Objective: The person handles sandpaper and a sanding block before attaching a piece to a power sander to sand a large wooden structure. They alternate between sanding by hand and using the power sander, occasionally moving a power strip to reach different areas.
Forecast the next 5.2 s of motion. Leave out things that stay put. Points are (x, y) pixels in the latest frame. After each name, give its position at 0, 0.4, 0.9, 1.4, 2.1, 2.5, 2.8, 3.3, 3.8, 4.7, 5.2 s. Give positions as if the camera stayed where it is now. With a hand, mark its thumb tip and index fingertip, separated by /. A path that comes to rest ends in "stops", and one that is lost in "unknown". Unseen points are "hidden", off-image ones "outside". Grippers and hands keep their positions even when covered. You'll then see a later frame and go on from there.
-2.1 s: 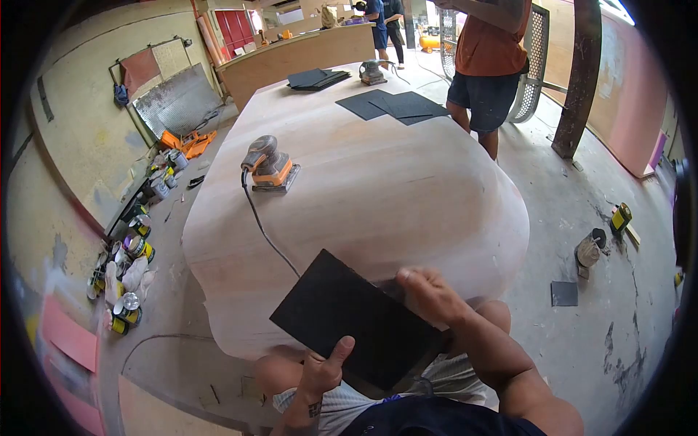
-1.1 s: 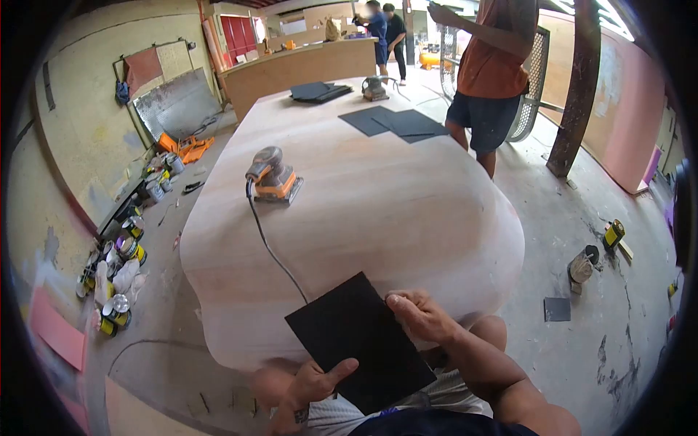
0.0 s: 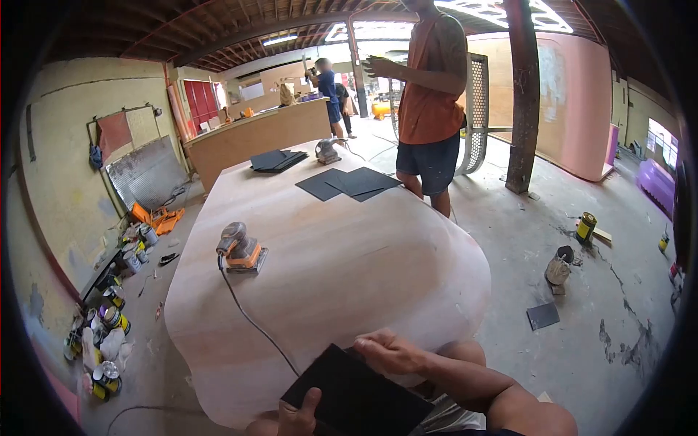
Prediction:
metal scraper blade: hidden (380, 302) (343, 268) (338, 252) hidden hidden hidden hidden hidden hidden hidden
black sandpaper sheet: (356, 395) (327, 387) (326, 388) (328, 378) (336, 248) stops
black sandpaper sheet: hidden hidden (270, 368) (269, 374) (288, 384) (309, 384) (306, 388) (305, 385) (308, 384) (315, 387) (321, 386)
left hand: (313, 387)/(315, 375) (283, 388)/(278, 381) (286, 389)/(281, 401) (276, 390)/(277, 400) (254, 404)/(251, 393) (272, 397)/(280, 391) (273, 400)/(264, 390) (271, 398)/(253, 392) (259, 396)/(262, 393) (253, 392)/(251, 390) (292, 396)/(282, 387)
right hand: (362, 333)/(360, 351) (410, 301)/(396, 298) (361, 266)/(361, 266) (342, 369)/(339, 355) (335, 284)/(335, 253) (349, 388)/(309, 370) (364, 399)/(331, 394) (364, 415)/(335, 392) (371, 423)/(341, 401) (375, 422)/(347, 399) (346, 392)/(337, 364)

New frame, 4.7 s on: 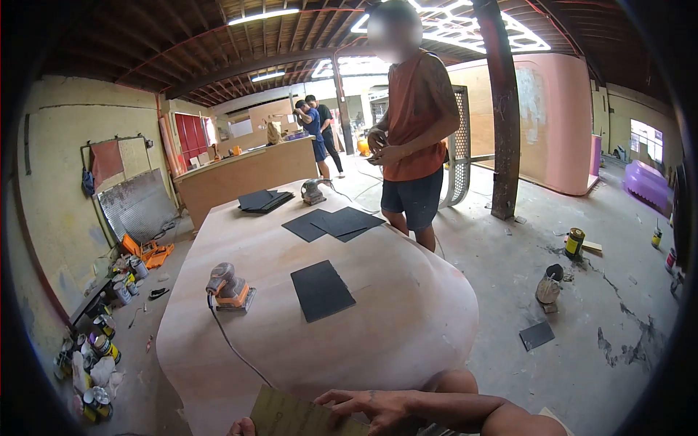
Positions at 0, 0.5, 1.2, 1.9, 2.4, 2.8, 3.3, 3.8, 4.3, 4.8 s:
black sandpaper sheet: (303, 417) (309, 417) (309, 398) (321, 410) (321, 411) (325, 415) (328, 423) (333, 424) (313, 401) (306, 403)
left hand: (244, 422)/(243, 421) (282, 426)/(272, 419) (302, 424)/(271, 395) (296, 412)/(298, 405) (297, 412)/(300, 407) (298, 412)/(302, 408) (310, 414)/(311, 410) (314, 412)/(314, 411) (281, 399)/(286, 405) (272, 403)/(281, 412)
right hand: outside/(334, 427) (332, 421)/(323, 396) (330, 407)/(325, 359) (329, 389)/(337, 382) (331, 390)/(325, 378) (334, 391)/(328, 384) (333, 399)/(328, 391) (337, 400)/(331, 392) (330, 409)/(320, 398) (324, 409)/(325, 413)

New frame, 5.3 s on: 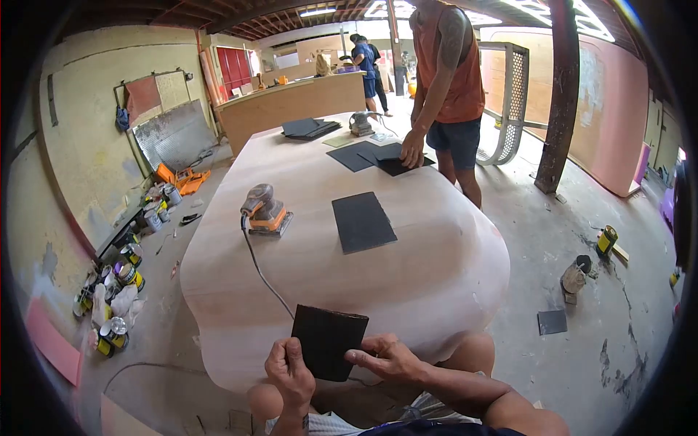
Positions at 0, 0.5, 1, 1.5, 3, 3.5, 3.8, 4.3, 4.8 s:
black sandpaper sheet: (327, 341) (330, 339) (332, 340) (331, 340) (318, 354) (322, 358) (330, 359) (344, 355) (301, 344)
left hand: (291, 339)/(298, 350) (294, 337)/(301, 347) (298, 337)/(306, 352) (298, 337)/(305, 348) (320, 366)/(321, 355) (323, 370)/(325, 358) (334, 371)/(334, 356) (350, 367)/(351, 355) (306, 353)/(308, 347)
right hand: (348, 353)/(357, 360) (354, 338)/(362, 353) (367, 318)/(367, 336) (345, 364)/(362, 370) (355, 364)/(367, 367) (349, 362)/(361, 367) (360, 360)/(372, 364) (370, 346)/(376, 352) (359, 284)/(363, 272)

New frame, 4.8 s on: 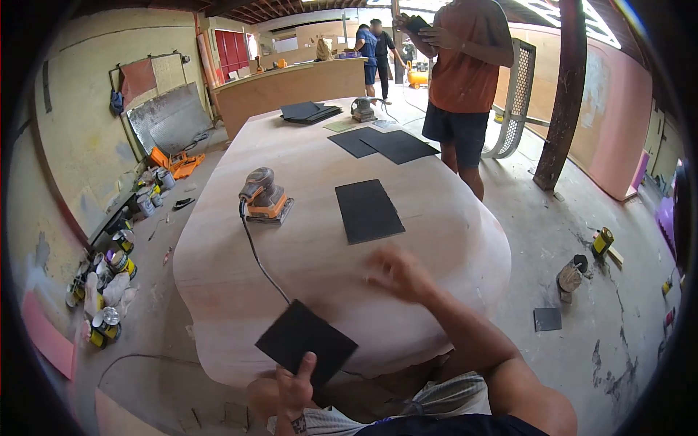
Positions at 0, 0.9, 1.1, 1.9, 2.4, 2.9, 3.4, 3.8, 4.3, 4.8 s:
metal scraper blade: hidden (383, 207) (382, 204) (358, 363) (373, 347) (383, 342) (393, 358) (377, 331) (391, 289) (372, 200)
black sandpaper sheet: (306, 342) (291, 333) (285, 329) (287, 335) (312, 347) (324, 354) (333, 360) (349, 359) (352, 369) (315, 371)
left hand: (312, 353)/(313, 345) (283, 341)/(287, 336) (281, 340)/(283, 334) (291, 348)/(298, 340) (320, 357)/(326, 350) (335, 363)/(338, 354) (330, 364)/(342, 354) (344, 369)/(352, 361) (350, 379)/(349, 368) (320, 390)/(320, 376)
right hand: (369, 278)/(372, 266) (370, 228)/(394, 198) (371, 220)/(385, 200) (362, 352)/(357, 349) (375, 329)/(376, 335) (388, 311)/(387, 324) (384, 328)/(393, 339) (388, 316)/(395, 330) (409, 265)/(405, 280) (379, 217)/(372, 233)

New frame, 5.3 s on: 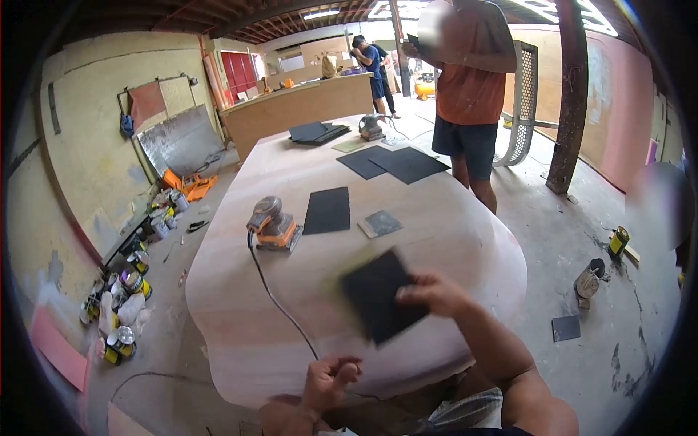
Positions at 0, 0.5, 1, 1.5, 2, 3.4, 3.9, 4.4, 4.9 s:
black sandpaper sheet: (327, 210) (336, 205) (338, 238) (294, 307) (306, 373) (358, 407) (373, 414) (339, 396) (330, 380)
black sandpaper sheet: (383, 295) (404, 198) stops
left hand: (355, 366)/(354, 355) (354, 233)/(333, 199) (347, 271)/(341, 251) (257, 330)/(256, 318) (297, 371)/(303, 354) (343, 409)/(341, 398) (360, 401)/(354, 392) (314, 387)/(315, 392) (300, 379)/(302, 396)
right hand: (400, 295)/(388, 288) (412, 189)/(428, 173) (400, 239)/(400, 220) (348, 324)/(344, 283) (330, 391)/(306, 344) (361, 379)/(355, 372) (364, 389)/(357, 382) (362, 378)/(348, 360) (353, 380)/(347, 378)

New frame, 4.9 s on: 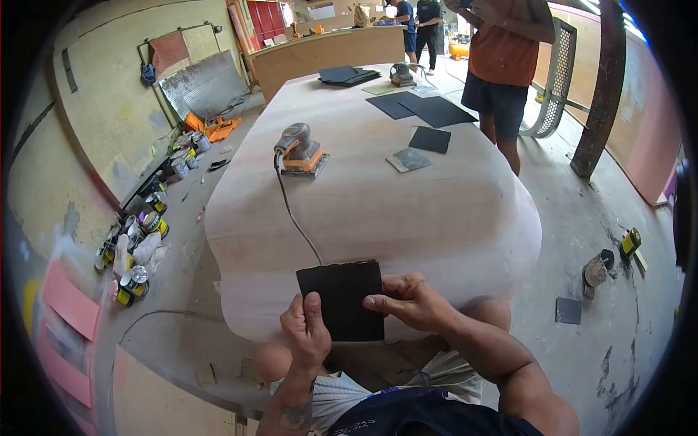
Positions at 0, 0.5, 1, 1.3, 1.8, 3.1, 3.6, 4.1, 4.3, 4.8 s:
metal scraper blade: (408, 160) (408, 160) (408, 160) (408, 160) (408, 160) (397, 159) (397, 170) (371, 203) (350, 264) (347, 263)
black sandpaper sheet: (342, 300) (346, 303) (338, 298) (333, 297) (322, 271) (302, 255) (299, 246) (277, 239) stops
left hand: (313, 294)/(312, 316) (319, 294)/(319, 317) (310, 291)/(309, 316) (306, 291)/(306, 315) (291, 269)/(294, 293) (293, 255)/(303, 266) (288, 247)/(295, 260) (266, 246)/(274, 234) stops
right hand: (367, 298)/(360, 299) (374, 281)/(387, 302) (362, 319)/(387, 329) (360, 322)/(385, 332) (354, 305)/(371, 315) (378, 168)/(393, 166) (393, 181)/(404, 170) (375, 194)/(374, 200) (350, 247)/(349, 253) (345, 248)/(342, 252)

